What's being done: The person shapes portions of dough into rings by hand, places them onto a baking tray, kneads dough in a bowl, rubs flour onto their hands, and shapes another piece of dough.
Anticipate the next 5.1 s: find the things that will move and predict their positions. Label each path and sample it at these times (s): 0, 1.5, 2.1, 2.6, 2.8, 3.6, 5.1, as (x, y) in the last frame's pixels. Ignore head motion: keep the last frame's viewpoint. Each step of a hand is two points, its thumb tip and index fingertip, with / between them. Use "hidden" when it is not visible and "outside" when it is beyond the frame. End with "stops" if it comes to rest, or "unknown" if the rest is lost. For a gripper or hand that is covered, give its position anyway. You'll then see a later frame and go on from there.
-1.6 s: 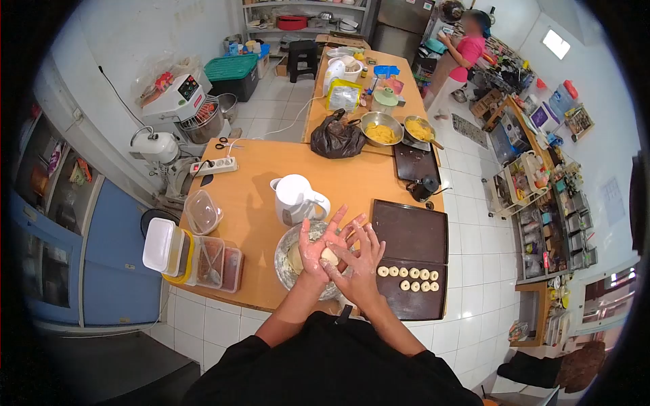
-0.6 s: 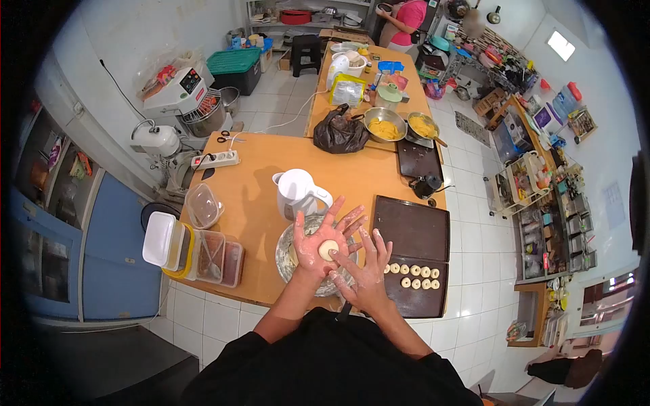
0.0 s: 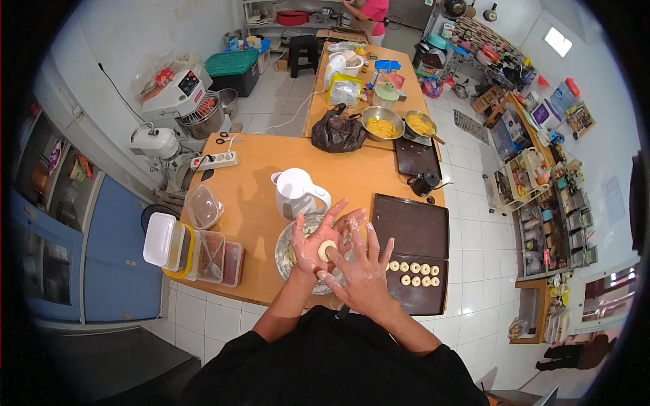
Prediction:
small dough ring: (327, 251) (327, 255) (344, 249) (341, 248) (341, 249) (340, 248) (331, 246)
left hand: (296, 210)/(346, 199) (300, 214)/(345, 208) (324, 226)/(334, 224) (338, 252)/(332, 229) (339, 254)/(335, 230) (336, 252)/(330, 230) (327, 250)/(324, 229)
right hand: (322, 274)/(332, 249) (338, 261)/(342, 241) (347, 249)/(349, 242) (345, 248)/(348, 238) (346, 249)/(349, 238) (343, 252)/(348, 234) (330, 247)/(335, 232)

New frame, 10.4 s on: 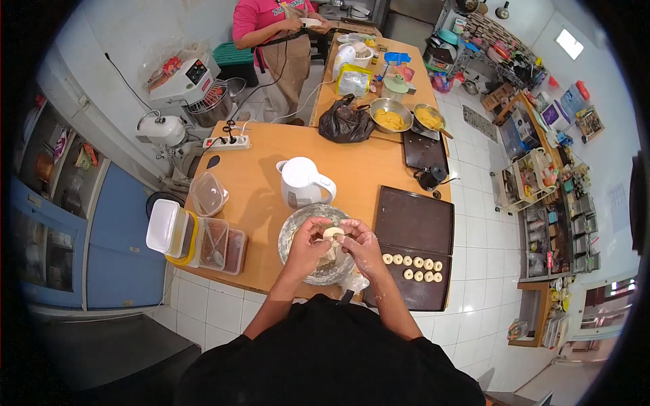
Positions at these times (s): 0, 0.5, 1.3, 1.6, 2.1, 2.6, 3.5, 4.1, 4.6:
left hand: (331, 239)/(328, 219) (334, 240)/(331, 220) (328, 236)/(324, 216) (332, 239)/(329, 220) (328, 237)/(327, 219) (328, 234)/(328, 220) (332, 237)/(334, 229) (334, 235)/(335, 228) (336, 236)/(338, 233)

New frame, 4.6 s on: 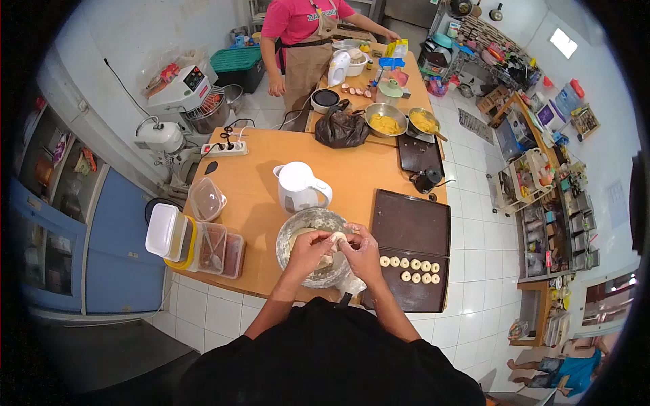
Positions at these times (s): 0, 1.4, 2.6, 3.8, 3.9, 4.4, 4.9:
small dough ring: (337, 240) (337, 246) (363, 259) (394, 276) stops
left hand: (332, 238)/(334, 235) (333, 248)/(333, 238) (358, 254)/(361, 249) (396, 269)/(396, 267) stops
right hand: (340, 241)/(347, 224) (338, 246)/(336, 233) (373, 262)/(375, 254) (401, 279)/(404, 277) stops

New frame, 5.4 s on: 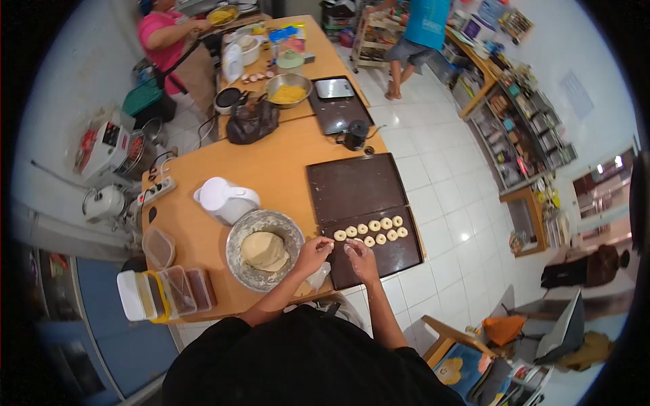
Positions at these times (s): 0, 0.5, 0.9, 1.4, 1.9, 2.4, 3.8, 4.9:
left hand: (331, 244)/(332, 241) (272, 253)/(271, 248) (264, 260)/(258, 251) (271, 271)/(260, 254) (267, 261)/(260, 240) (275, 261)/(263, 240) (270, 263)/(260, 241) (273, 260)/(265, 235)
right hand: (346, 245)/(347, 240) (298, 248)/(297, 243) (267, 261)/(268, 251) (277, 259)/(275, 254) (275, 258)/(272, 255) (276, 263)/(272, 253) (272, 258)/(283, 247) (275, 262)/(283, 257)

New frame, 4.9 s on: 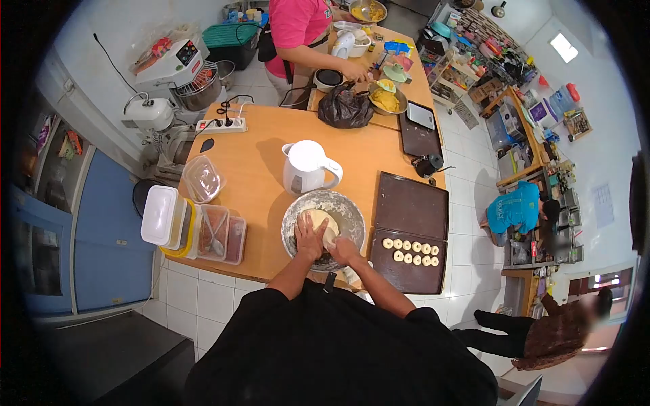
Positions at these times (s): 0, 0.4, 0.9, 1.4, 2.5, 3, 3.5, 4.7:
small torn piece of dough: hidden hidden hidden hidden (333, 241) (331, 242) (334, 239) (328, 224)
left hand: (322, 241)/(327, 216) (321, 243)/(326, 216) (325, 244)/(327, 216) (322, 239)/(327, 216) (323, 247)/(325, 219) (323, 247)/(326, 218) (322, 246)/(326, 218) (327, 216)/(343, 218)
right hand: (327, 244)/(333, 242) (330, 246)/(334, 243) (329, 240)/(342, 238) (326, 248)/(335, 247) (331, 241)/(329, 242) (338, 228)/(336, 226) (329, 238)/(330, 234) (324, 224)/(335, 205)

